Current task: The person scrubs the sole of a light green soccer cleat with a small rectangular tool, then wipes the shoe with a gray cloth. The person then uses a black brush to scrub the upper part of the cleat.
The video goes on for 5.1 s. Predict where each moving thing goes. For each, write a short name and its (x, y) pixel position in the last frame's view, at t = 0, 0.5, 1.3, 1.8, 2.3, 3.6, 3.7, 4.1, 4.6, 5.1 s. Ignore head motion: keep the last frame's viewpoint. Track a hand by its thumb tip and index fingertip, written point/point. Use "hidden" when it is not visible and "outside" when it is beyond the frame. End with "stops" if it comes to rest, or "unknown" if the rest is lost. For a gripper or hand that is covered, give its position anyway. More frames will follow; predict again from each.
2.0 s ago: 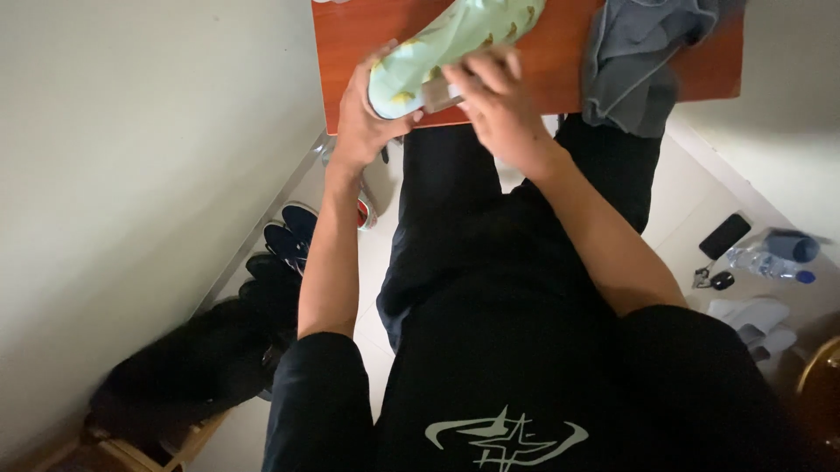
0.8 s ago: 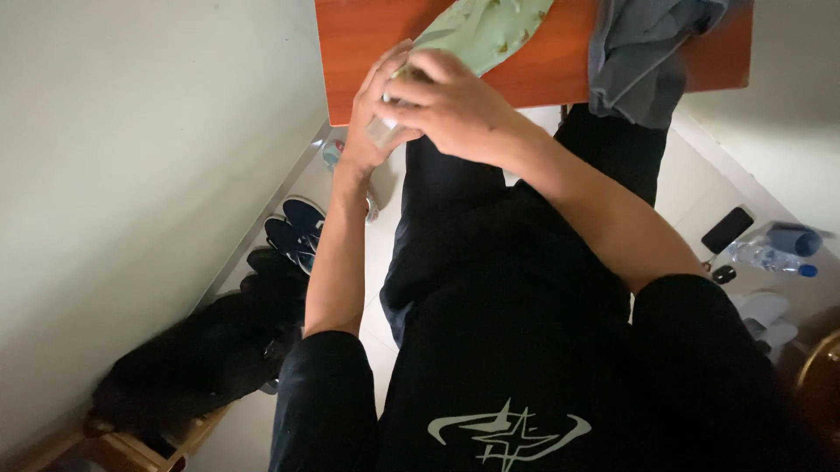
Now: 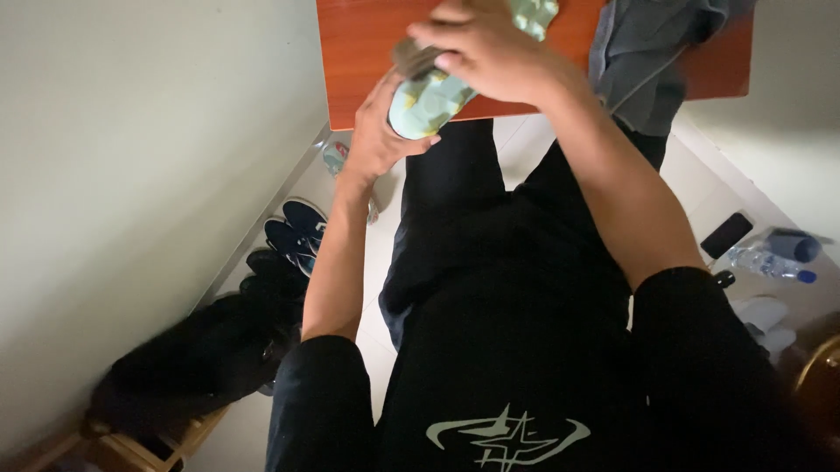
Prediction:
light green soccer cleat: (462, 72) (478, 37) (470, 33) (471, 34) (465, 40) (469, 15) (477, 15) (483, 15) stops
small rectangular wooden brush: (417, 56) (385, 117) (393, 121) (402, 112) (495, 24) outside outside stops
gray cloth: (654, 55) (654, 55) (654, 55) (654, 55) (654, 55) (654, 55) (654, 55) (654, 55) (644, 56) (648, 34)
left hand: (440, 140)/(413, 69) (439, 139)/(422, 93) (428, 118)/(396, 49) (436, 118)/(401, 53) (432, 111)/(404, 47) (431, 73)/(403, 20) (433, 69)/(408, 20) (451, 75)/(422, 22) (466, 67)/(441, 22) (461, 47)/(442, 32)
right hand: (441, 59)/(414, 34) (409, 94)/(377, 102) (423, 95)/(397, 101) (429, 97)/(406, 90) (513, 39)/outside outside outside outside outside outside

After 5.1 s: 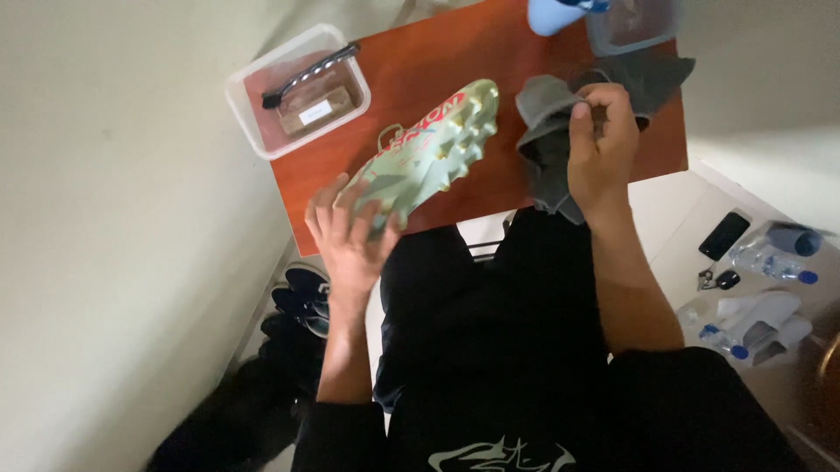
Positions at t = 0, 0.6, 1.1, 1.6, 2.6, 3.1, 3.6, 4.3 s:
light green soccer cleat: (423, 157) (394, 159) (332, 217) (332, 217) (332, 217) (332, 217) (330, 210) (343, 202)
gray cloth: (584, 128) (488, 151) (457, 157) (487, 136) (468, 116) stops
left hand: (399, 206)/(377, 203) (431, 207)/(407, 211) (395, 175)/(382, 206) (385, 184)/(373, 178) (398, 166)/(371, 150) (403, 163)/(373, 147) (406, 161)/(411, 152) (415, 131)/(418, 132)
right hand: (583, 103)/(581, 105) (386, 203)/(403, 201) (524, 112)/(521, 106) (550, 51)/outside (431, 218)/(444, 190) (437, 197)/(440, 193) (419, 180)/(428, 127) (444, 116)/(446, 92)

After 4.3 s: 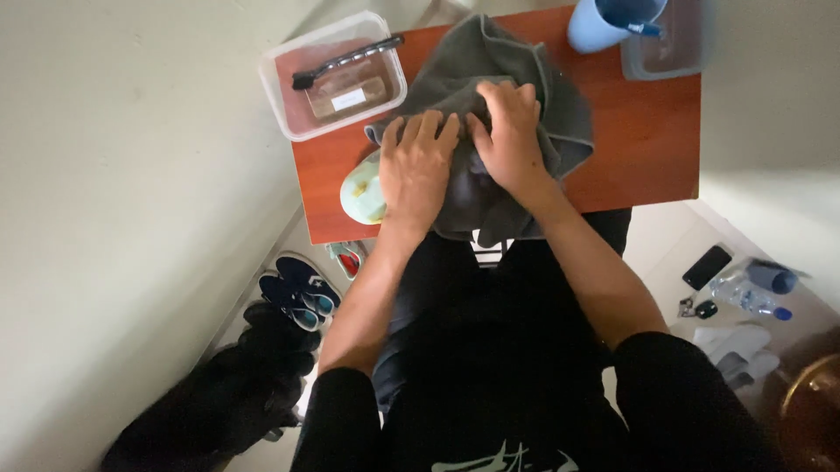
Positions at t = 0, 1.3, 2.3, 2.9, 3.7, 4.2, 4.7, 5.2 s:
left hand: (448, 125)/(451, 127) (463, 138)/(466, 111) (465, 141)/(464, 116) (461, 136)/(456, 123) (464, 131)/(459, 126) (468, 130)/(459, 123) (469, 141)/(458, 123) (442, 147)/(460, 124)
right hand: (473, 116)/(478, 92) (499, 92)/(495, 89) (512, 94)/(512, 84) (490, 121)/(496, 114) (507, 113)/(509, 97) (512, 124)/(512, 116) (486, 150)/(493, 134) (493, 157)/(506, 145)

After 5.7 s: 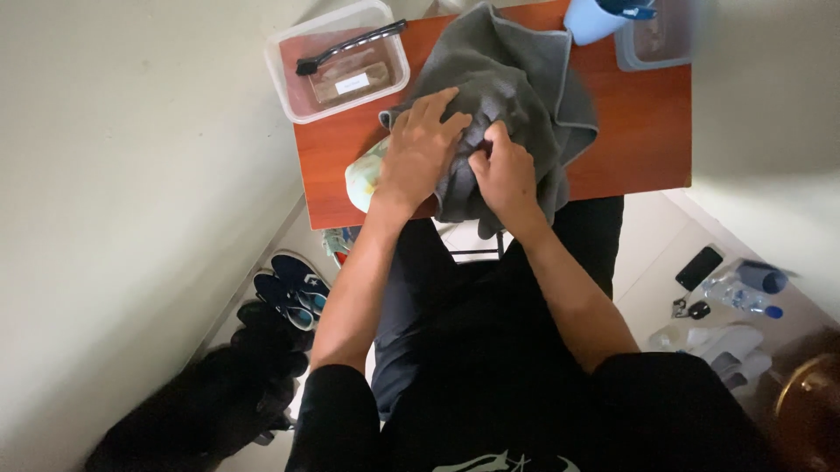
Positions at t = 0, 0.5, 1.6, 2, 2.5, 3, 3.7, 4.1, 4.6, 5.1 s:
light green soccer cleat: (366, 176) (366, 175) (433, 162) (454, 133) (454, 136) (429, 137) (381, 187) (503, 94) stops
gray cloth: (496, 111) (499, 114) (518, 119) (577, 136) (548, 129) (544, 123) (471, 141) (458, 156) stops
left hand: (454, 134)/(462, 121) (457, 134)/(464, 121) (455, 99)/(455, 86) (454, 95)/(453, 83) (457, 102)/(460, 98) (397, 220)/(341, 142) (390, 207)/(364, 157) (376, 200)/(364, 166) (392, 209)/(359, 157) (399, 212)/(365, 163)
right hand: (483, 155)/(489, 147) (457, 166)/(462, 152) (531, 153)/(520, 146) (637, 128)/(647, 134) (495, 144)/(482, 127) (486, 131)/(477, 107) (376, 180)/(376, 170) (361, 224)/(360, 209) (376, 205)/(369, 190) (394, 183)/(374, 156)

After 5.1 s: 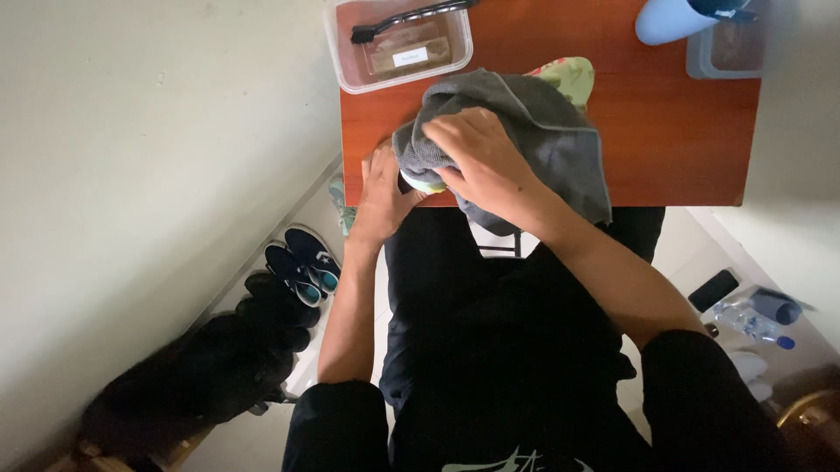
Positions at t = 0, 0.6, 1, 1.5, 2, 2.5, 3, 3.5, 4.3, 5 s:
light green soccer cleat: (564, 81) (468, 137) (439, 157) (465, 146) (558, 78) (560, 75) (452, 157) (572, 83) (512, 131) (519, 127)
gray cloth: (514, 142) (510, 143) (525, 143) (525, 139) (516, 145) (518, 145) (520, 142) (527, 140) (625, 126) (653, 136)
left hand: (439, 196)/(413, 141) (437, 188)/(412, 133) (442, 187)/(412, 131) (439, 186)/(412, 129) (425, 193)/(414, 135) (436, 192)/(419, 135) (455, 201)/(423, 140) (451, 202)/(427, 142) (464, 200)/(446, 146) (461, 200)/(448, 140)
right hand: (439, 165)/(425, 134) (510, 110)/(514, 90) (482, 135)/(459, 125) (547, 151)/(551, 125) (423, 186)/(405, 172) (435, 175)/(413, 175) (532, 147)/(523, 133) (473, 197)/(454, 170) (639, 120)/(674, 94) (658, 184)/(662, 145)

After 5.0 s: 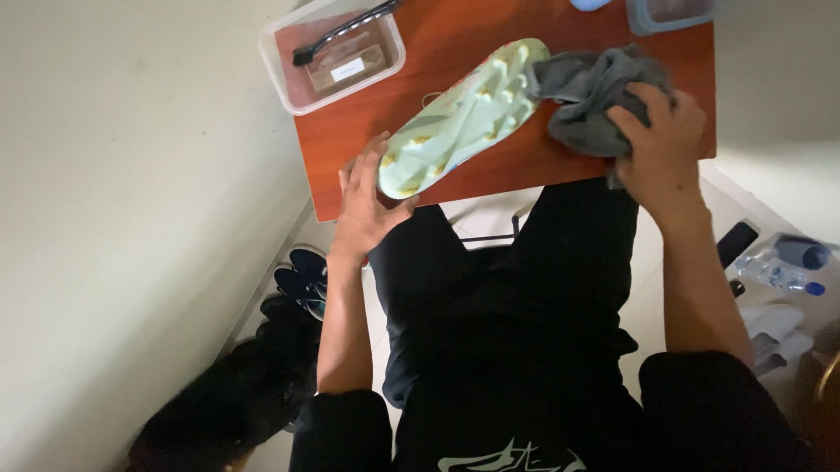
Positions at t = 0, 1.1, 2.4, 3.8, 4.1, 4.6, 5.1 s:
light green soccer cleat: (462, 118) (457, 139) (453, 131) (408, 124) (415, 123) (426, 120) (474, 95)
gray cloth: (601, 102) (639, 100) stops
black long-handled brush: (344, 29) (344, 29) (344, 29) (358, 28) (340, 45) (381, 62) (459, 171)
left hand: (418, 200)/(392, 143) (409, 199)/(386, 141) (416, 206)/(386, 161) (385, 185)/(378, 162) (392, 184)/(375, 144) (403, 188)/(386, 147) (446, 183)/(429, 147)
right hand: (619, 149)/(611, 110) (517, 154)/(523, 76) (509, 133)/(513, 81) (383, 28)/(362, 22) (366, 35)/(334, 33) (382, 45)/(430, 52) (430, 184)/(469, 176)

